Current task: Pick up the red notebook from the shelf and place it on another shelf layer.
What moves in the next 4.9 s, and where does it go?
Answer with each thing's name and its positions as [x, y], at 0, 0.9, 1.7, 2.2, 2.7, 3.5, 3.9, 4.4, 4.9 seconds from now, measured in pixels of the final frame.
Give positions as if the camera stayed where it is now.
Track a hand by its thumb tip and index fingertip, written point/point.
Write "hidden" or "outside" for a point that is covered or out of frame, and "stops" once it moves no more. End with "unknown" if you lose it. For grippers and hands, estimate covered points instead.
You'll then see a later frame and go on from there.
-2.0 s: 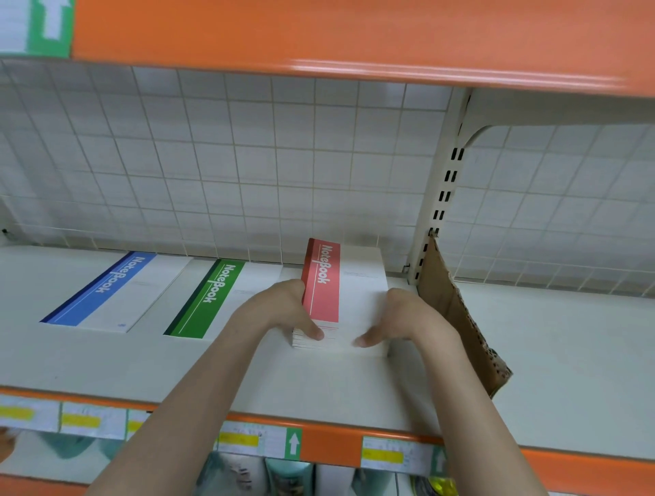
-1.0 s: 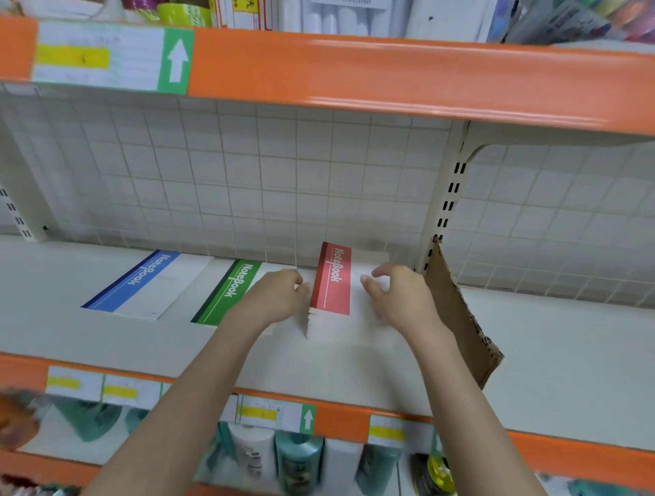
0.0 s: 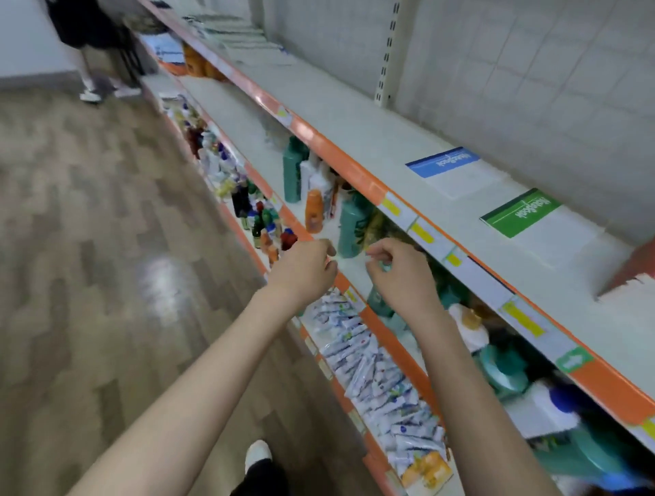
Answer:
left hand: [332, 255]/[334, 246] [119, 211]/[120, 202] [58, 139]/[56, 136] [39, 89]/[39, 86] [101, 58]/[105, 55] [178, 14]/[185, 11] [192, 2]/[198, 0] [200, 14]/[203, 16] [200, 16]/[210, 15]
right hand: [368, 257]/[365, 249] [146, 205]/[148, 199] [83, 138]/[83, 135] [65, 92]/[66, 90] [109, 56]/[112, 55] [187, 19]/[188, 16] [196, 5]/[199, 2] [199, 5]/[203, 5] [196, 13]/[210, 13]

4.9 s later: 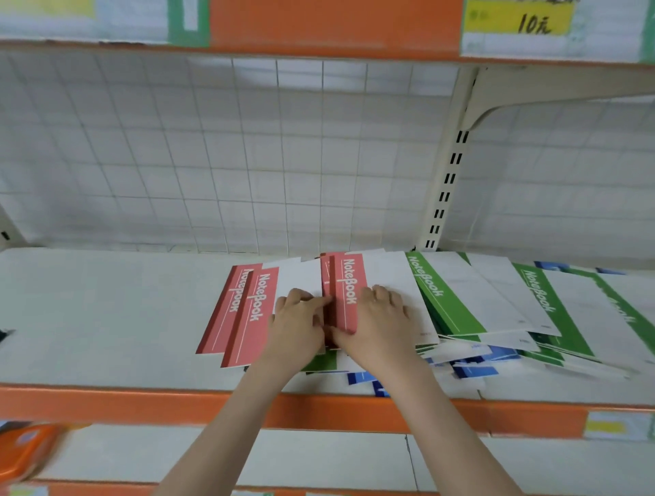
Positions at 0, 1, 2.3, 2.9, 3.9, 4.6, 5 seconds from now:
bunch of red notebooks: [370, 291] [364, 285] [368, 274] [360, 283] [365, 275] [356, 274] [355, 275]
left hand: [311, 314]/[327, 291] [323, 271]/[322, 263] [334, 265]/[350, 256] [347, 293]/[326, 282] [325, 250]/[338, 244] [325, 266]/[323, 260] [330, 274]/[332, 267]
right hand: [326, 319]/[359, 291] [317, 272]/[328, 259] [318, 304]/[344, 250] [364, 265]/[350, 223] [326, 278]/[335, 248] [341, 263]/[341, 245] [304, 316]/[320, 281]

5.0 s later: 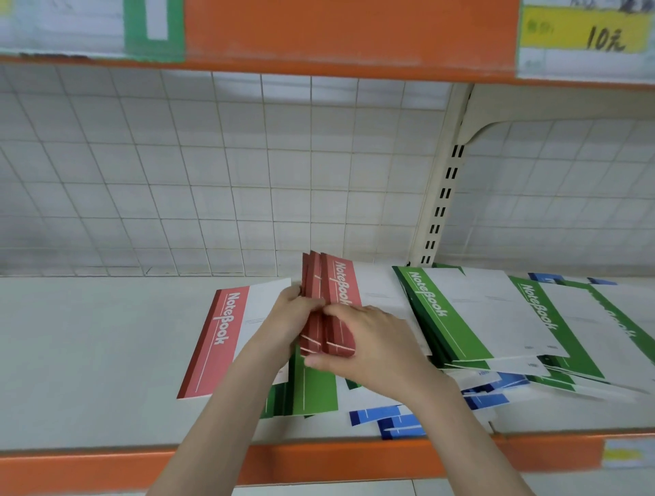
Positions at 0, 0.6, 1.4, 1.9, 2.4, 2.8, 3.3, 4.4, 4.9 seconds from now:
bunch of red notebooks: [353, 302] [359, 307] [326, 272] [324, 268] [292, 289] [288, 287] [280, 266] [470, 336] outside
single red notebook: [237, 336] [237, 336] [237, 336] [248, 343] [261, 362] [253, 370] hidden hidden hidden
left hand: [325, 300]/[327, 292] [342, 297]/[323, 282] [331, 288]/[312, 267] [256, 307]/[235, 301] [230, 309]/[211, 305] [234, 259]/[243, 266] [263, 255]/[249, 237] [427, 288]/[429, 289] outside
right hand: [300, 355]/[316, 311] [379, 285]/[379, 266] [327, 276]/[331, 261] [337, 265]/[337, 273] [310, 280]/[307, 289] [305, 284]/[313, 272] [294, 267]/[306, 242] [522, 337]/[498, 332] outside

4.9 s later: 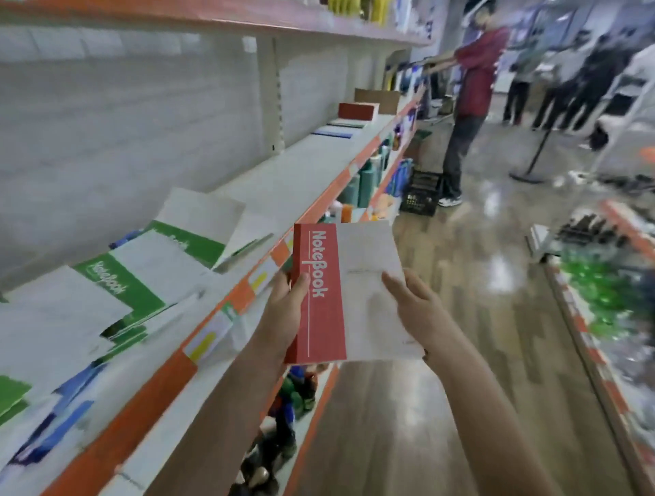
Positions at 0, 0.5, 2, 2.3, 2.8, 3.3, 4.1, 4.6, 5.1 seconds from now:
bunch of red notebooks: [350, 292] [472, 284] [475, 159] [463, 146] [442, 126] [419, 118] [398, 109] [374, 99] [358, 103]
left hand: [308, 270]/[310, 265] [441, 257]/[441, 253] [464, 147]/[462, 148] [453, 135]/[453, 132] [433, 117]/[432, 117] [412, 108]/[412, 107] [395, 101]/[393, 102] [371, 91]/[371, 93] [357, 92]/[358, 99]
right hand: [383, 270]/[373, 268] [508, 276]/[496, 271] [491, 156]/[486, 156] [477, 143]/[474, 142] [454, 122]/[451, 121] [427, 113]/[423, 113] [402, 102]/[401, 104] [382, 93]/[380, 93] [365, 96]/[360, 97]

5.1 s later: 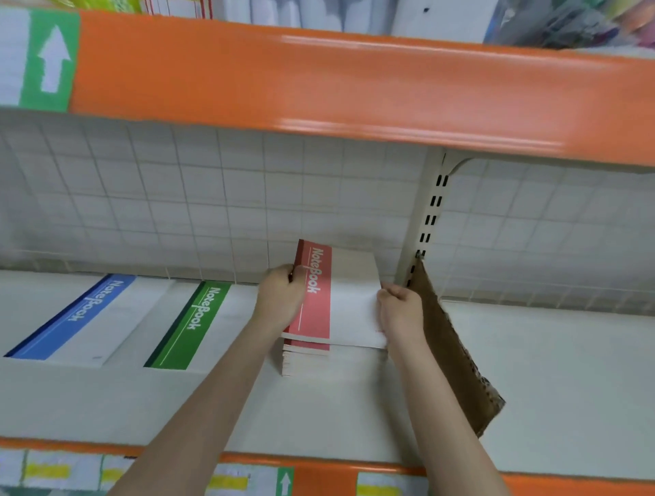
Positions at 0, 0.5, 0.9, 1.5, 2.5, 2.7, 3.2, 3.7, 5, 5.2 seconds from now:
left hand: [299, 264]/[307, 284] [299, 287]/[310, 294] [301, 286]/[305, 278] [323, 286]/[325, 290] [310, 365]/[304, 325] [309, 365]/[304, 326] [295, 332]/[270, 311] [14, 437]/outside unknown
right hand: [384, 293]/[374, 284] [384, 303]/[364, 296] [370, 300]/[359, 299] [344, 308]/[350, 302] [352, 371]/[368, 339] [354, 371]/[367, 340] [342, 307]/[350, 278] [102, 394]/[87, 367] unknown

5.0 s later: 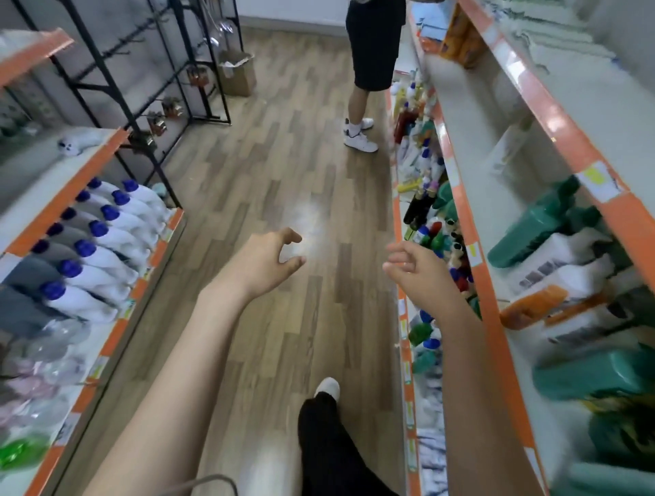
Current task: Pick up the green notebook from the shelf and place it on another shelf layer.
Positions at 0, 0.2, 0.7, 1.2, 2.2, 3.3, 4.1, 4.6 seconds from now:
left hand: [305, 255]/[300, 236] [302, 200]/[296, 185] [294, 128]/[288, 120] [305, 61]/[305, 54] [417, 29]/[424, 25] outside [533, 10]/outside outside
right hand: [385, 261]/[385, 244] [370, 200]/[369, 189] [344, 125]/[344, 116] [337, 66]/[340, 61] [440, 31]/[445, 28] [526, 6]/outside [540, 10]/[547, 7] outside

